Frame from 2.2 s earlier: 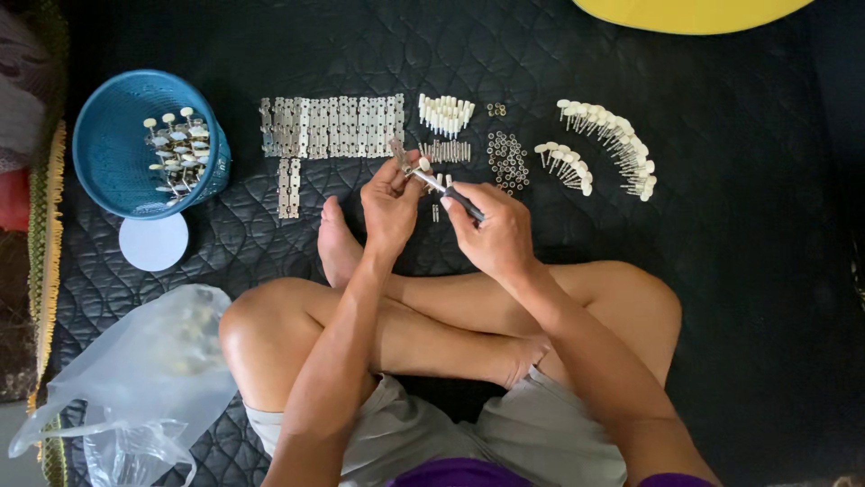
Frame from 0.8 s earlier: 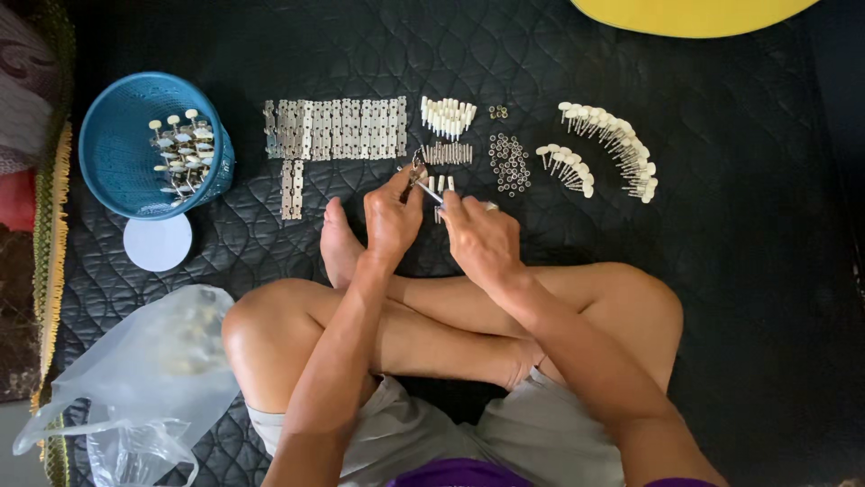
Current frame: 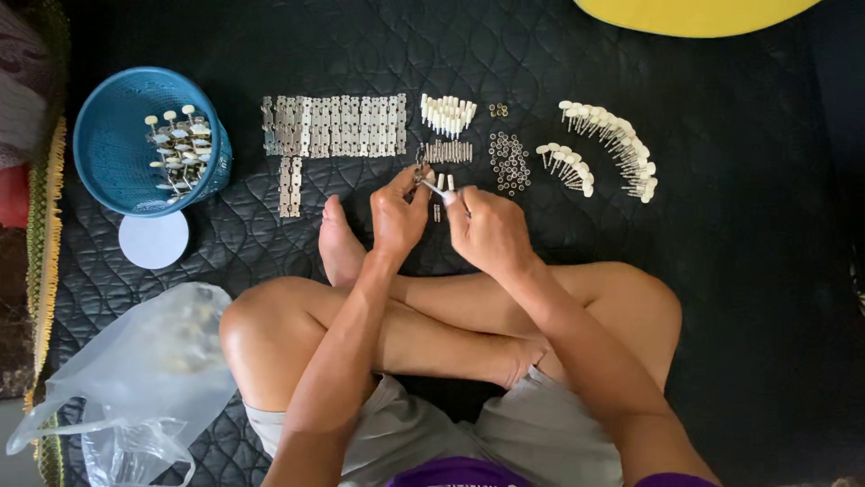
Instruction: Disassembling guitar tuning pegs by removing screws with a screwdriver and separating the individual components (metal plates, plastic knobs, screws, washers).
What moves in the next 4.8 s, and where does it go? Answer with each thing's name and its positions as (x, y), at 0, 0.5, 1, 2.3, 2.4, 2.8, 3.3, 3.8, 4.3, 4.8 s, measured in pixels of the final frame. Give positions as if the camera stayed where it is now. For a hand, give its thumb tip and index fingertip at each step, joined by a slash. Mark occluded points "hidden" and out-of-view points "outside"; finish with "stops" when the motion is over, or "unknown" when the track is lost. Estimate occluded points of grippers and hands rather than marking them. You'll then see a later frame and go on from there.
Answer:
right hand: (451, 199)/(461, 199) (456, 200)/(457, 199) (454, 203)/(456, 193) (459, 198)/(456, 195) (456, 201)/(451, 190) (452, 203)/(456, 180) (459, 198)/(463, 193) (459, 198)/(456, 191) (452, 200)/(454, 186) (470, 198)/(455, 196)

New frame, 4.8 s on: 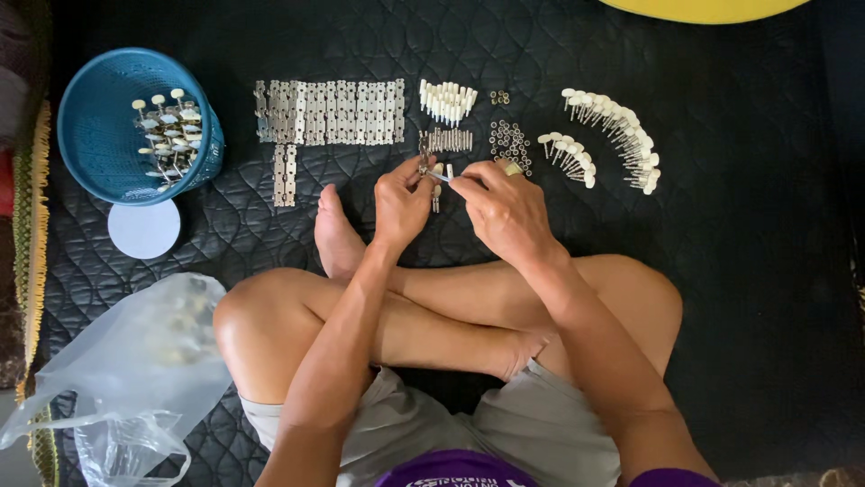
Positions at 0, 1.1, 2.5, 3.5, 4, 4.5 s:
black-handled screwdriver: (457, 183) (462, 203) (462, 185) (456, 188) (458, 187) (463, 189)
metal tuning peg plate assembly: (424, 161) (455, 188) (427, 163) (428, 161) (425, 161) (432, 164)
left hand: (429, 175)/(431, 156) (467, 206)/(473, 183) (439, 168)/(436, 152) (438, 167)/(433, 151) (438, 166)/(435, 153) (441, 176)/(442, 159)

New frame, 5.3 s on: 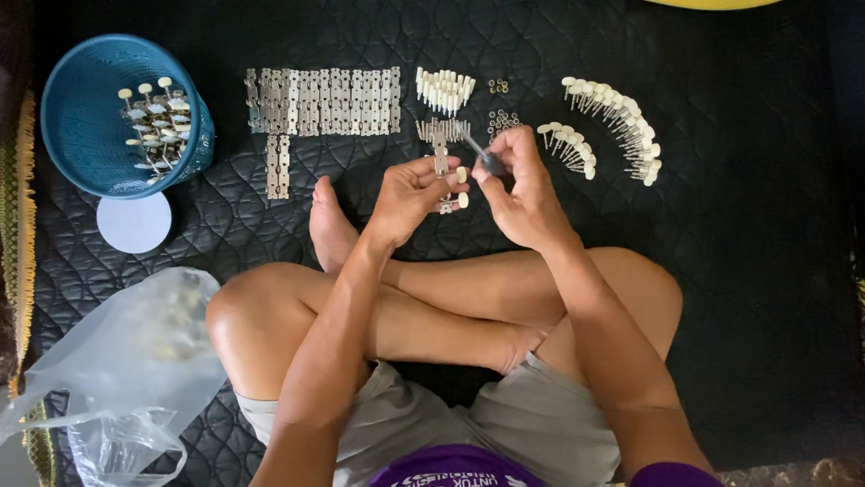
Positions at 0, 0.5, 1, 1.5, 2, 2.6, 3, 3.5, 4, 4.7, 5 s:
black-handled screwdriver: (484, 156) (462, 194) (546, 121) (530, 157) (522, 160) (488, 156) (519, 138) (530, 144) (523, 145) (528, 139) (499, 116)
metal tuning peg plate assembly: (443, 174) (450, 178) (440, 173) (415, 162) (421, 163) (449, 184) (452, 184) (426, 163) (411, 151) (406, 150) (370, 151)
white tuning knob with shaft: (459, 174) (456, 177) (453, 179) (428, 162) (434, 164) (466, 192) (469, 194) (443, 161) (429, 150) (421, 145) (384, 143)
left hand: (458, 178)/(459, 162) (464, 196)/(465, 170) (451, 192)/(451, 171) (428, 171)/(421, 154) (433, 175)/(428, 157) (465, 201)/(471, 176) (466, 205)/(472, 173) (442, 173)/(441, 147) (429, 162)/(425, 138) (422, 158)/(414, 134) (387, 156)/(376, 137)
right hand: (481, 173)/(493, 149) (467, 186)/(453, 180) (519, 141)/(517, 140) (526, 173)/(525, 173) (517, 172)/(525, 173) (467, 170)/(459, 175) (486, 144)/(478, 138) (483, 153)/(487, 128) (479, 153)/(484, 129) (485, 148)/(486, 133) (482, 124)/(482, 115)

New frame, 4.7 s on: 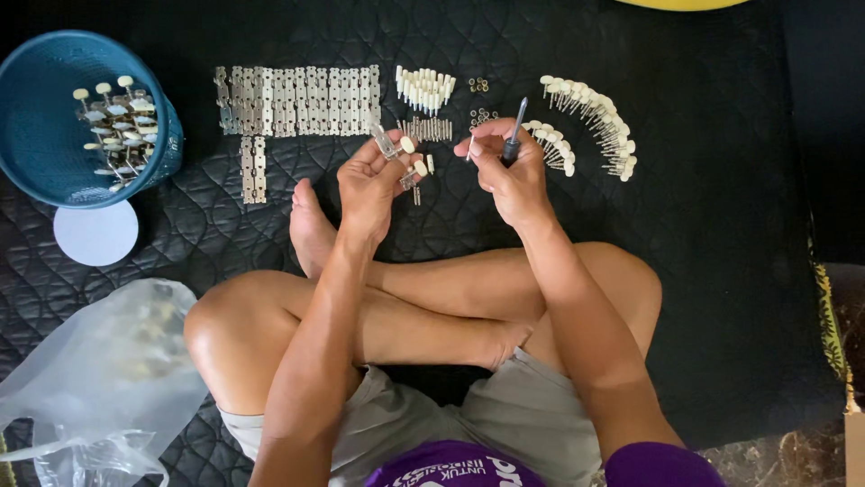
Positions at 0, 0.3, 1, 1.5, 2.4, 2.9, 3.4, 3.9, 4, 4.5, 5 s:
black-handled screwdriver: (514, 138) (482, 115) (457, 107) (460, 106) (448, 148) (446, 182) (466, 163) (480, 158) (514, 122) (645, 97) (628, 99)
metal tuning peg plate assembly: (391, 150) (353, 152) (365, 150) (370, 150) (413, 162) (422, 180) (426, 173) (429, 174) (425, 169) (420, 160) (418, 161)
white tuning knob with shaft: (406, 145) (366, 143) (380, 142) (385, 143) (427, 153) (436, 155) (445, 156) (455, 157) (488, 129) hidden hidden
small metal sleeve pin: (470, 147) (461, 126) hidden hidden hidden hidden hidden hidden hidden hidden hidden
left hand: (407, 158)/(398, 134) (370, 156)/(358, 137) (383, 155)/(374, 137) (389, 158)/(380, 136) (419, 171)/(424, 144) (428, 185)/(438, 168) (434, 186)/(445, 161) (435, 185)/(444, 160) (431, 181)/(440, 156) (428, 172)/(435, 165) (426, 171)/(434, 165)
right hand: (471, 147)/(472, 132) (466, 123)/(465, 113) (444, 124)/(443, 118) (447, 116)/(444, 112) (428, 154)/(428, 149) (445, 174)/(437, 171) (443, 167)/(443, 159) (459, 156)/(454, 151) (502, 128)/(496, 122) (626, 112)/(628, 113) (613, 112)/(622, 120)

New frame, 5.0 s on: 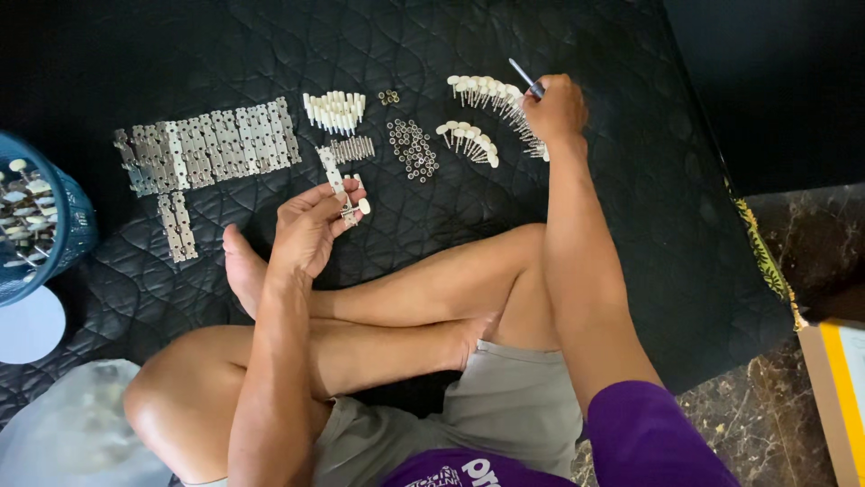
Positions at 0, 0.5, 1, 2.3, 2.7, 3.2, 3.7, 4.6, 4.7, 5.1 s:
black-handled screwdriver: (532, 85) (539, 83) (514, 89) (390, 177) (392, 171) (363, 188) (360, 197) (363, 201) (362, 205) (357, 207)
metal tuning peg plate assembly: (338, 185) (339, 186) (339, 184) (345, 173) (341, 166) (305, 168) (310, 171) (314, 172) (313, 171) (313, 180)
left hand: (348, 194)/(356, 186) (350, 194)/(357, 185) (350, 195)/(356, 187) (351, 186)/(355, 175) (368, 201)/(351, 165) (334, 181)/(308, 158) (334, 183)/(316, 156) (331, 186)/(319, 161) (327, 187)/(316, 160) (321, 194)/(311, 166)
right hand: (522, 99)/(532, 105) (525, 97)/(539, 102) (518, 100)/(520, 106) (375, 192)/(371, 187) (374, 186)/(367, 174) (373, 194)/(362, 180) (368, 201)/(358, 187) (367, 200)/(363, 207) (368, 202)/(369, 225) (361, 216)/(371, 216)

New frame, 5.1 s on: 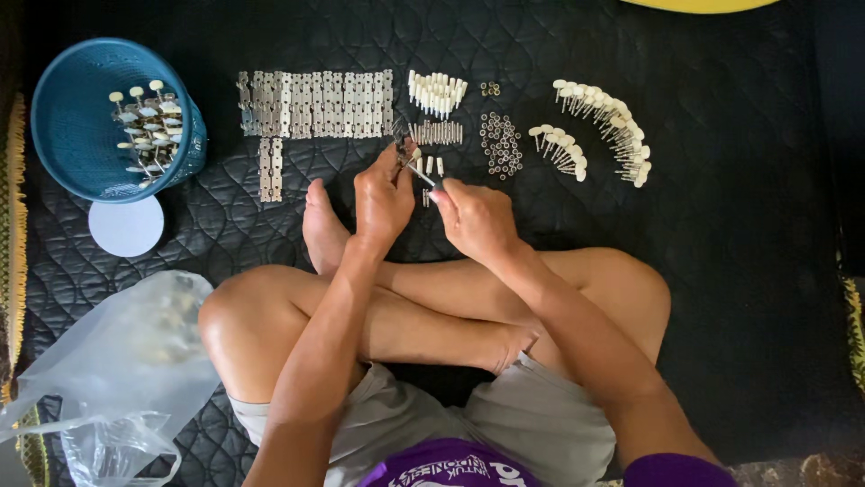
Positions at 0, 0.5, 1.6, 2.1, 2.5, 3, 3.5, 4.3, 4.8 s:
black-handled screwdriver: (437, 187) (446, 185) (451, 181) stops
metal tuning peg plate assembly: (401, 152) (412, 152) stops
left hand: (406, 166)/(404, 137) (415, 170)/(411, 141) (423, 170)/(418, 142) (425, 172)/(420, 143) stops
right hand: (438, 196)/(447, 199) (446, 192)/(451, 186) (452, 185)/(460, 182) (455, 188)/(453, 178) (457, 188)/(452, 172) (455, 182)/(457, 170) (461, 184)/(458, 180) stops

